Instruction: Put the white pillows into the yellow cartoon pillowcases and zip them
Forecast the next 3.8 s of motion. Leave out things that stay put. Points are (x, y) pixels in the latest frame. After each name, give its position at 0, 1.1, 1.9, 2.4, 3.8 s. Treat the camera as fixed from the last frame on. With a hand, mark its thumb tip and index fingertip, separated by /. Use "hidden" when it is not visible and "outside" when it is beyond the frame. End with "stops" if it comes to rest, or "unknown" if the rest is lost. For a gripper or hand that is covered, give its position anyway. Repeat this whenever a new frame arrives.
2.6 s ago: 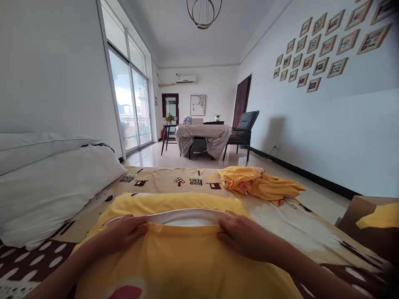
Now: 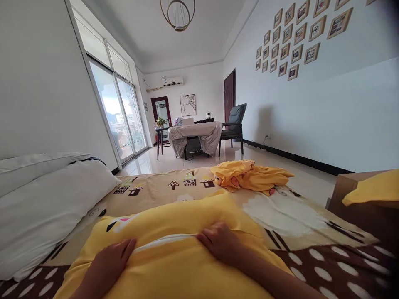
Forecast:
yellow cartoon pillowcase: (175, 253) (173, 246) (176, 222) (171, 223) (170, 224)
white pillow: (165, 241) (161, 228) (165, 232) (159, 238) (149, 245)
right hand: (199, 232)/(207, 242) (216, 205)/(213, 207) (225, 216)/(214, 210) (223, 220)/(209, 211) (225, 208)/(217, 204)

